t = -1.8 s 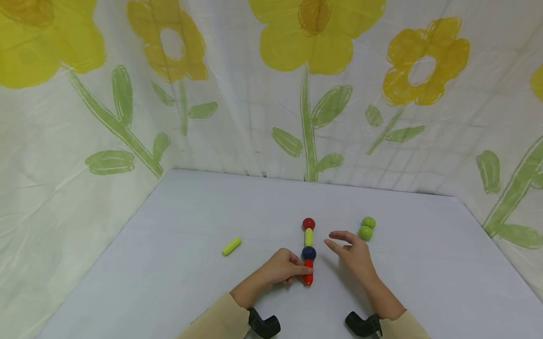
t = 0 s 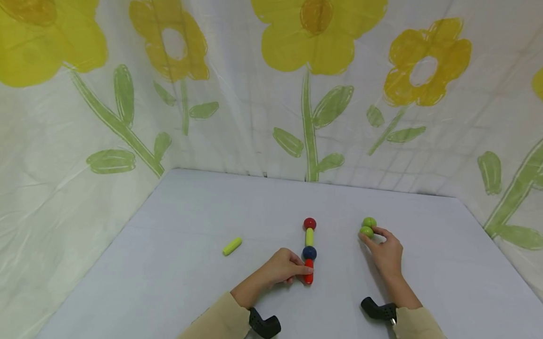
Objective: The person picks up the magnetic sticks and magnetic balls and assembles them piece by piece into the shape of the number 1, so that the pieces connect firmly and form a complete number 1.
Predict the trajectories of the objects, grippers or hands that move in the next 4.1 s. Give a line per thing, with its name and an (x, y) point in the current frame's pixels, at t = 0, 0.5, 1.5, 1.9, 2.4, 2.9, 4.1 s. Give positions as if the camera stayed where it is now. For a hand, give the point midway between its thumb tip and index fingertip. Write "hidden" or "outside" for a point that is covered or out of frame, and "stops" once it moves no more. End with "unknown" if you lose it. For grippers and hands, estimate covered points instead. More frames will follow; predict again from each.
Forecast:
green magnetic ball: (366, 232) (366, 233) (366, 234) (366, 236) (359, 238) (350, 252) (318, 282)
right hand: (364, 233) (365, 233) (364, 236) (365, 238) (358, 238) (348, 252) (315, 282)

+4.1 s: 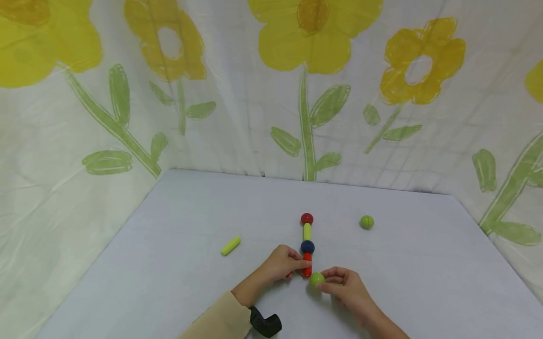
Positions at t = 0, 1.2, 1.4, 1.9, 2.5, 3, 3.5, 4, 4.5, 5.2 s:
left hand: (305, 266) (305, 266) (305, 266) (305, 266) (305, 267) (305, 267) (305, 267) (297, 254) (275, 235) (237, 230)
right hand: (314, 280) (304, 287) stops

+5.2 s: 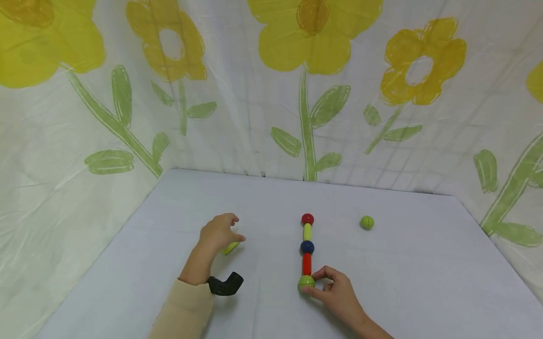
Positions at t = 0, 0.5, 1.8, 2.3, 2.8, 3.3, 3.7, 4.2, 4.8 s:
chain of red and blue balls with yellow and red sticks: (307, 248) (307, 247) (307, 247) (306, 247) (307, 246) (307, 240) (308, 235) stops
green magnetic ball: (306, 282) (306, 283) (306, 283) (306, 283) (305, 281) (306, 273) (308, 267) stops
yellow magnetic stick: (231, 248) (231, 246) (231, 243) (234, 240) (244, 243) (250, 245) (261, 252) (273, 262) (287, 278)
left hand: (238, 230) (229, 240) (228, 244) (231, 240) (241, 242) (247, 243) (258, 252) (270, 262) (285, 278)
right hand: (303, 284) (303, 283) (303, 284) (302, 284) (302, 282) (304, 274) (305, 267) (304, 265) (306, 261)

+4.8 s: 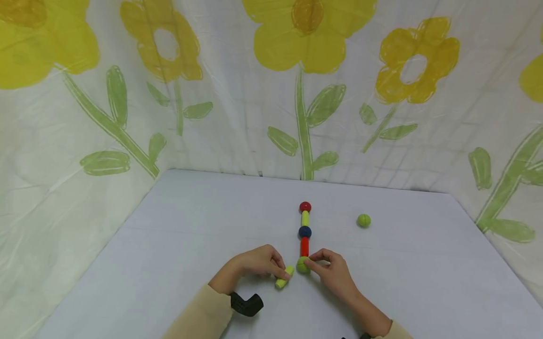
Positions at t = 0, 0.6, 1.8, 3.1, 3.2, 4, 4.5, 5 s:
yellow magnetic stick: (284, 277) (293, 280) (304, 285) stops
left hand: (282, 277) (291, 280) (302, 285) stops
right hand: (303, 260) (303, 260) (303, 259) (304, 259) (304, 259) (319, 239) (340, 220) (359, 214)

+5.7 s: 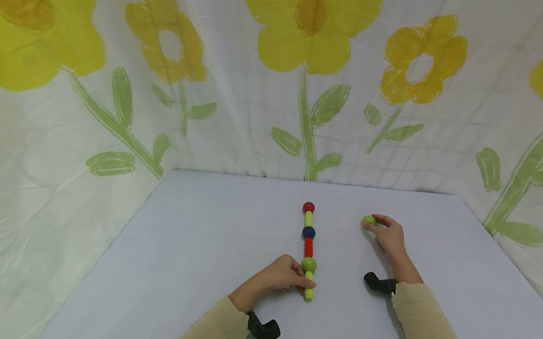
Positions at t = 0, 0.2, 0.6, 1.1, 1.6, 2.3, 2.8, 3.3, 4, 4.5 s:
yellow magnetic stick: (309, 286) (309, 286) (309, 286) (309, 285) (310, 283) (309, 279) stops
green magnetic ball: (368, 221) (368, 221) (369, 221) (366, 223) (352, 231) (337, 255) (325, 272) (314, 291) (310, 301) (309, 306)
right hand: (365, 221) (366, 221) (365, 221) (362, 222) (348, 229) (331, 254) (320, 272) (309, 290) (305, 301) (304, 306)

